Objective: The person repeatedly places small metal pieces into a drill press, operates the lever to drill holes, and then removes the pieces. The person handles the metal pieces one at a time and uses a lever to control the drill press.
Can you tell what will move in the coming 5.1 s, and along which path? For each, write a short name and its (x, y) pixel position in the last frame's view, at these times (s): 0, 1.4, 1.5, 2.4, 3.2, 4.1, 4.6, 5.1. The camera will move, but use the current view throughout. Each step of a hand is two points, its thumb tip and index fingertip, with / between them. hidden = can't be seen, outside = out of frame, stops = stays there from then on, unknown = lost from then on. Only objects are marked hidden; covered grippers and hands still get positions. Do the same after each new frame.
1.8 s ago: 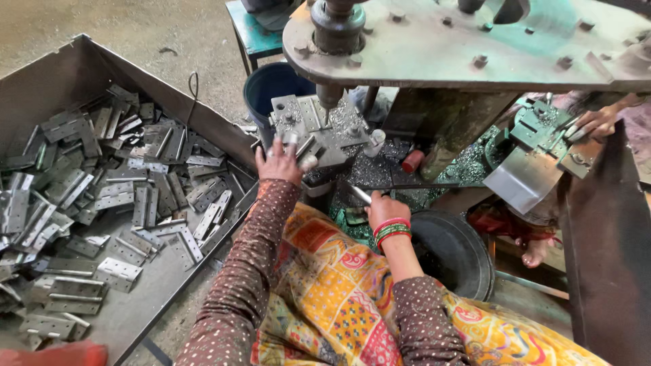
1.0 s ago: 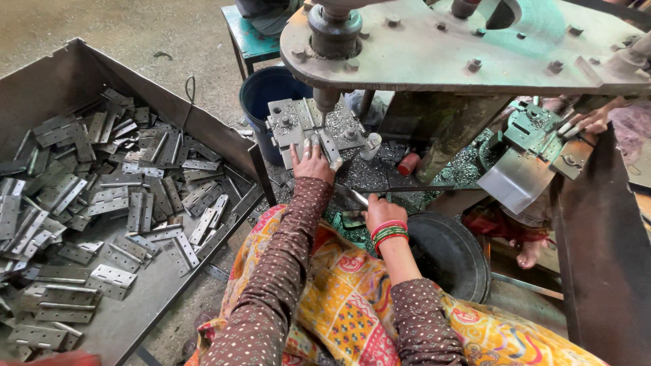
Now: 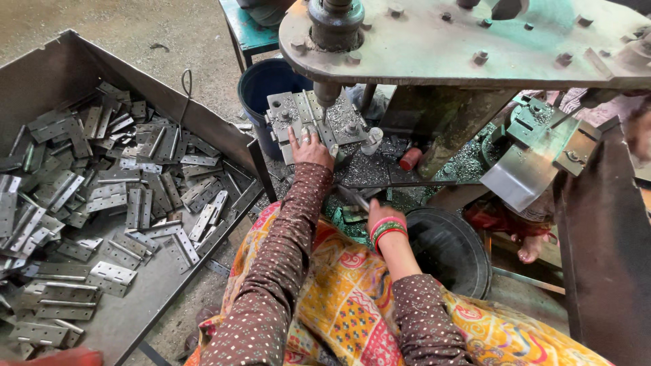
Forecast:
steel hinge: (318, 134) (312, 116) (314, 123) (332, 163) (302, 139) (318, 139) (314, 120) (315, 109)
left hand: (330, 152)/(319, 154) (318, 149)/(315, 151) (320, 154)/(317, 155) (330, 174)/(329, 164) (308, 159)/(292, 147) (324, 155)/(320, 151) (322, 151)/(319, 154) (318, 148)/(317, 148)
right hand: (369, 209)/(376, 211) (371, 216)/(380, 223) (370, 212)/(380, 217) (364, 205)/(374, 197) (360, 207)/(372, 200) (368, 235)/(373, 222) (364, 232)/(371, 223) (367, 214)/(378, 221)

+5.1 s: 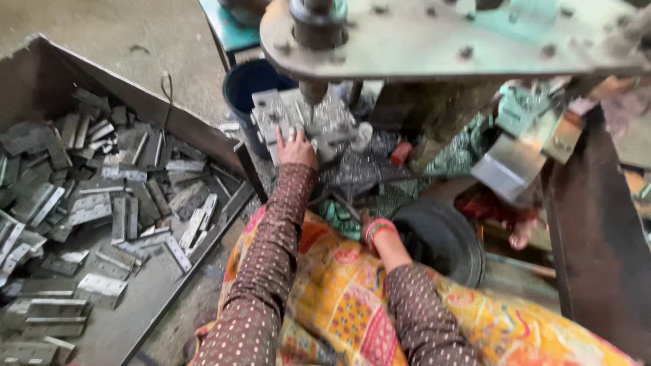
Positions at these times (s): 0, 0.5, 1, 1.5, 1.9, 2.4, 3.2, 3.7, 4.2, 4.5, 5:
steel hinge: (303, 116) (297, 117) (295, 122) (295, 122) (295, 122) (295, 122) (295, 122) (293, 112) (291, 106) hidden hidden
steel hinge: (111, 262) (111, 262) (111, 262) (112, 267) (129, 263) (285, 164) (308, 147) (304, 143) (301, 135) (300, 123) (302, 125)
left hand: (308, 155)/(307, 154) (310, 146)/(306, 148) (181, 241)/(164, 231) (148, 253)/(127, 263) (129, 264)/(121, 267) (304, 187)/(295, 172) (311, 166)/(309, 157) (312, 167)/(310, 163) (308, 164)/(308, 163) (305, 152)/(303, 152) (304, 153)/(304, 155)
right hand: (360, 217)/(371, 223) (359, 229)/(370, 232) (364, 212)/(379, 206) (367, 213)/(381, 209) (361, 217)/(371, 213) (353, 219)/(363, 213) (354, 225)/(366, 215) (362, 216)/(370, 219) (358, 225)/(367, 219) (360, 222)/(374, 222) (360, 225)/(368, 224)

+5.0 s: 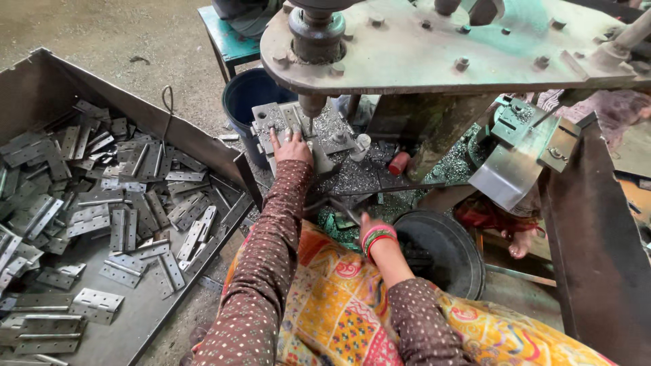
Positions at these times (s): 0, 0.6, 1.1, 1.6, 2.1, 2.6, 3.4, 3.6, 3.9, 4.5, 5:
drill press lever: (347, 211) (346, 202) (345, 199) (347, 197) (346, 196) (346, 197) (345, 214) (347, 216) (347, 212) (349, 210) (362, 189)
steel hinge: (300, 121) (316, 161) (299, 136) (302, 150) (303, 150) (306, 144) (299, 131) (298, 134) (298, 125) (297, 119) (298, 117)
left hand: (304, 149)/(303, 152) (319, 185)/(315, 174) (309, 146)/(304, 140) (292, 161)/(291, 152) (308, 164)/(286, 151) (314, 157)/(306, 152) (312, 154)/(305, 151) (309, 156)/(306, 156) (304, 151)/(302, 154) (305, 146)/(303, 150) (228, 201)/(219, 193)
right hand: (361, 221)/(369, 220) (358, 211)/(365, 204) (358, 210)/(364, 204) (356, 211)/(365, 204) (357, 210)/(365, 204) (356, 216)/(364, 203) (360, 220)/(370, 231) (359, 216)/(370, 230) (358, 217)/(373, 221) (361, 220)/(372, 221) (367, 204)/(383, 197)

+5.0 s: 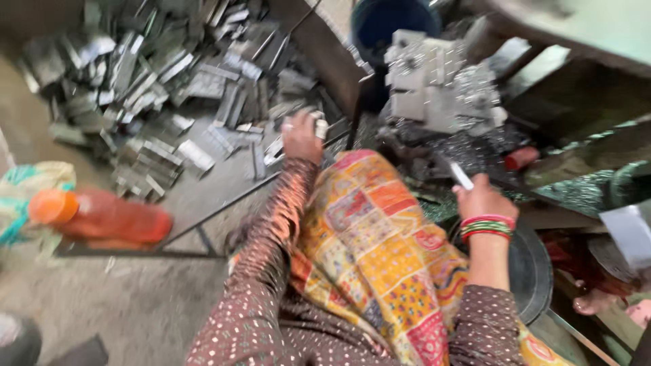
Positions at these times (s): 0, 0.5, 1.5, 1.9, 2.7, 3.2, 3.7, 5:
drill press lever: (458, 174) (454, 177) (458, 176) (458, 178) (445, 175) (445, 176) (425, 191) (424, 188)
steel hinge: (223, 138) (208, 147) (235, 165) (222, 197) (428, 104) (459, 111) (458, 96) (461, 74)
left hand: (321, 128)/(316, 116) (243, 148)/(213, 141) (238, 163)/(241, 151) (217, 189)/(215, 181) (402, 112)/(390, 88) (421, 131)/(421, 116) (422, 120)/(418, 113) (417, 119)/(414, 119)
right hand: (457, 191)/(478, 191) (463, 195)/(480, 197) (464, 194)/(481, 196) (461, 193)/(477, 195) (446, 192)/(461, 191) (447, 192)/(462, 189) (442, 203)/(441, 216) (436, 204)/(434, 218)

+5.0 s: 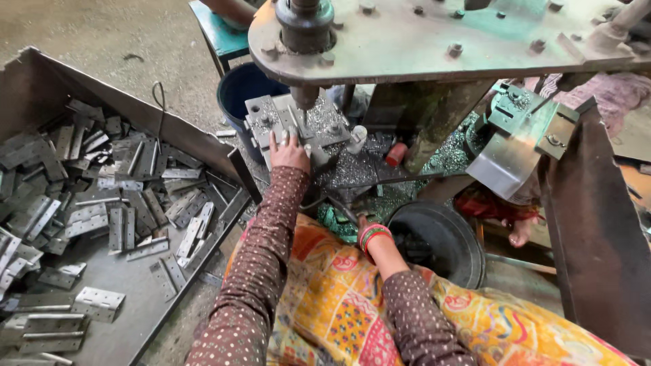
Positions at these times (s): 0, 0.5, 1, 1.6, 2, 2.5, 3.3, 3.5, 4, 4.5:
drill press lever: (344, 210) (345, 217) (349, 196) (346, 199) (348, 197) (346, 217) (347, 206) stops
steel hinge: (296, 122) (297, 122) (324, 170) (295, 149) (313, 153) (305, 144) (302, 134) (300, 124) (297, 122) (291, 119)
left hand: (303, 159)/(302, 160) (299, 150)/(298, 152) (317, 179)/(316, 167) (292, 168)/(295, 152) (320, 177)/(312, 173) (310, 163)/(305, 162) (306, 159)/(306, 160) (305, 150)/(304, 153) (304, 153)/(302, 156) (280, 172)/(278, 162)
right hand: (358, 219)/(365, 231) (361, 234)/(362, 222) (354, 209)/(364, 202) (353, 211)/(364, 204) (353, 210)/(364, 204) (366, 222)/(379, 226) (362, 225)/(371, 216) (363, 214)/(370, 217) (358, 216)/(367, 214) (357, 222)/(369, 213)

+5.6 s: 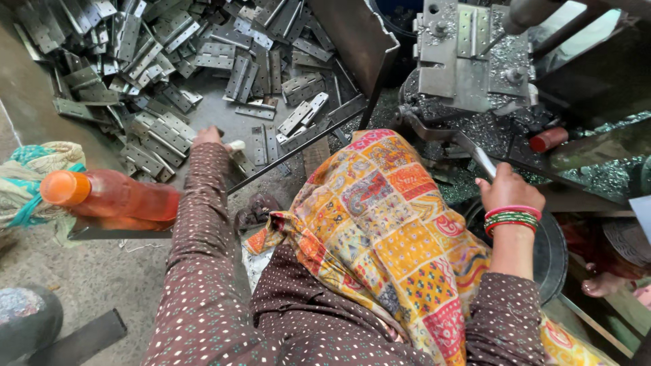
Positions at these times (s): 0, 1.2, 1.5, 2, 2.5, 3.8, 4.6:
drill press lever: (480, 159) (467, 160) (469, 159) (451, 169) (444, 174) (454, 175) (471, 163)
steel hinge: (473, 33) (473, 33) (473, 33) (484, 15) hidden hidden hidden
steel hinge: (229, 153) (456, 87) (456, 81) (466, 65) (462, 58) (471, 43) (464, 53)
left hand: (233, 151)/(216, 138) (443, 103)/(446, 86) (454, 109)/(452, 99) (453, 98)/(450, 97) (445, 97)/(442, 99) (456, 78)/(451, 77) (476, 63)/(470, 58)
right hand: (479, 181)/(503, 178) (466, 183)/(484, 176) (465, 181)/(484, 177) (461, 188)/(459, 201) (456, 192)/(460, 200) (457, 194)/(469, 193) (471, 180)/(488, 179)

